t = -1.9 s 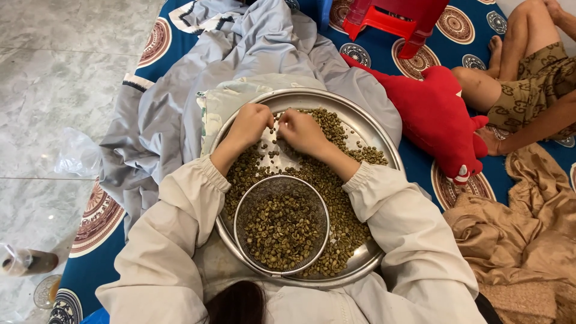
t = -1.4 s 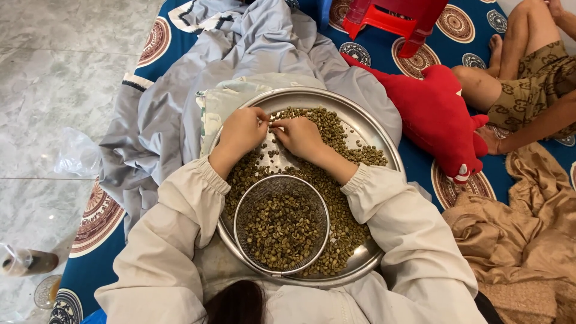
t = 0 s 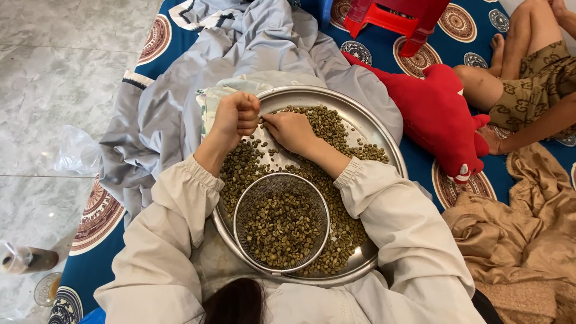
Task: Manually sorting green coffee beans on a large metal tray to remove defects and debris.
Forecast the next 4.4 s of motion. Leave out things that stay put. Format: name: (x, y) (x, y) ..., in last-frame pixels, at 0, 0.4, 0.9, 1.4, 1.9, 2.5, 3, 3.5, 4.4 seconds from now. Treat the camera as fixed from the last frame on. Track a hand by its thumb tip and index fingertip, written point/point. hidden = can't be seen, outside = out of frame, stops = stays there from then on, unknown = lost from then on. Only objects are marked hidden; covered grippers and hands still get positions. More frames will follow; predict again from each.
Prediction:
left hand: (248, 104)/(253, 105) (258, 120)/(260, 119) (255, 124)/(254, 126) (260, 115)/(259, 113) (267, 125)/(272, 122) (277, 113)/(282, 109) (275, 117)/(276, 114) (276, 103)/(272, 101) (280, 118)/(284, 119)
right hand: (267, 122)/(262, 117) (281, 105)/(278, 105) (274, 127)/(267, 120) (297, 100)/(296, 105) (294, 120)/(289, 114) (294, 122)/(291, 118) (296, 115)/(294, 115) (305, 114)/(295, 107) (301, 116)/(299, 112)

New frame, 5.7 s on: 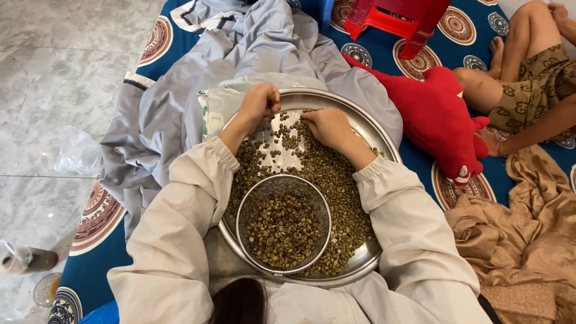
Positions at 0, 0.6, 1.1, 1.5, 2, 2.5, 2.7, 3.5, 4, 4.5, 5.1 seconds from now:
left hand: (275, 93)/(278, 98) (287, 124)/(298, 122) (302, 150)/(301, 140) (274, 123)/(273, 121) (276, 124)/(276, 123) (276, 121)/(276, 119) (279, 125)/(280, 123) (278, 124)/(281, 120) (281, 123)/(281, 121) (283, 129)/(283, 128) (272, 100)/(272, 105)
right hand: (308, 119)/(303, 117) (324, 95)/(323, 100) (321, 125)/(330, 141) (302, 132)/(314, 141) (300, 124)/(300, 121) (290, 129)/(288, 123) (314, 108)/(310, 108) (297, 125)/(300, 123) (296, 125)/(293, 123) (315, 106)/(308, 113) (291, 126)/(291, 122)

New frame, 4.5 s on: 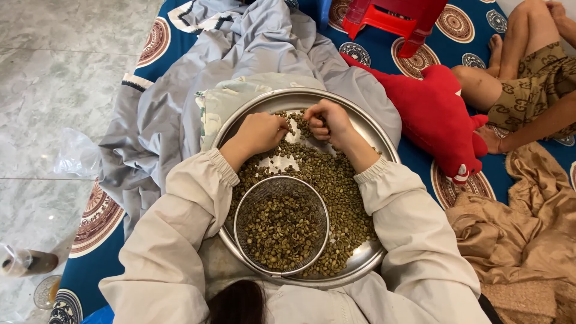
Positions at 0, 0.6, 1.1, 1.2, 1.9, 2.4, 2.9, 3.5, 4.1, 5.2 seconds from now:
left hand: (283, 131)/(282, 130) (272, 102)/(272, 107) (272, 131)/(279, 132) (272, 129)/(277, 130) (280, 124)/(273, 123) (265, 93)/(254, 100) (257, 98)/(259, 96) (288, 212)/(310, 215) (289, 140)/(301, 139) (278, 140)/(276, 138)
right hand: (315, 107)/(308, 115) (291, 127)/(291, 123) (293, 127)/(287, 125) (290, 130)/(285, 125) (302, 108)/(300, 111) (290, 130)/(286, 126) (289, 165)/(283, 169) (344, 289)/(299, 263) (296, 145)/(310, 111) (289, 138)/(290, 135)

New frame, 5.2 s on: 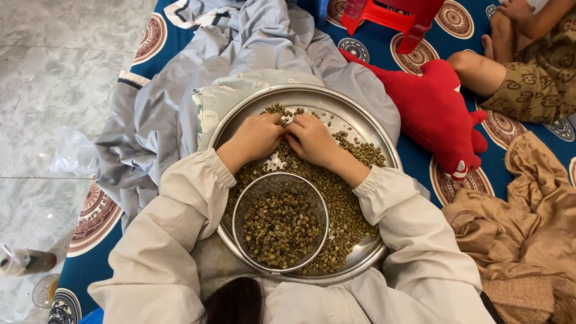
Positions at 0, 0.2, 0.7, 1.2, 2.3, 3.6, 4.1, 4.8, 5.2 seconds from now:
left hand: (277, 138)/(274, 136) (282, 134)/(277, 132) (281, 117)/(279, 115) (287, 109)/(289, 119) (273, 105)/(273, 103) (285, 159)/(284, 156) (271, 116)/(273, 115) (280, 152)/(280, 150) (280, 149)/(280, 146)
right hand: (288, 136)/(288, 133) (291, 132)/(292, 130) (299, 121)/(296, 118) (310, 109)/(302, 114) (299, 142)/(293, 144) (298, 142)/(294, 138) (299, 158)/(293, 154) (307, 138)/(298, 138) (291, 146)/(287, 142)

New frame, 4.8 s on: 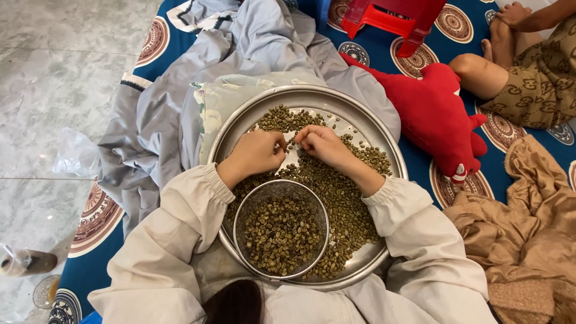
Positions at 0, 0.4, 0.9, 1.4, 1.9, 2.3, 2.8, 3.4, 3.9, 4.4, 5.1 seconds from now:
left hand: (280, 153)/(280, 151) (280, 149)/(280, 147) (282, 131)/(279, 129) (264, 116)/(260, 116) (260, 113)/(259, 113) (263, 115)/(258, 116) (275, 134)/(279, 132) (279, 133)/(278, 131) (272, 126)/(274, 124) (273, 124)/(275, 121) (277, 127)/(278, 126)
right hand: (307, 139)/(298, 139) (291, 147)/(287, 143) (302, 124)/(301, 120) (290, 144)/(286, 136) (305, 122)/(301, 124) (288, 127)/(282, 124) (302, 116)/(297, 121) (287, 129)/(288, 127) (314, 109)/(310, 112) (287, 132)/(284, 130) (303, 119)/(299, 116)

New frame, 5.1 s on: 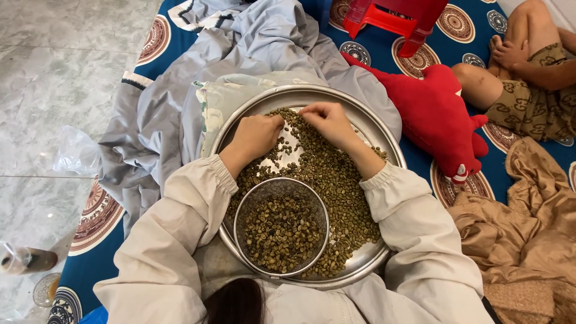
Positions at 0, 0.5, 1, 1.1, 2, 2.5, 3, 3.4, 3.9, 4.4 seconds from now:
left hand: (278, 126)/(279, 125) (280, 129)/(288, 130) (284, 133)/(283, 129) (284, 135)/(282, 129) (279, 127)/(277, 125) (280, 128)/(278, 126) (281, 129)/(280, 126) (287, 134)/(289, 132) (288, 138)/(285, 137) (284, 131)/(280, 129)
right hand: (305, 118)/(301, 115) (298, 122)/(296, 117) (301, 136)/(294, 128) (300, 132)/(295, 129) (300, 131)/(300, 128) (318, 104)/(310, 105) (296, 123)/(295, 121) (315, 117)/(309, 121) (297, 134)/(299, 133) (308, 115)/(304, 118)

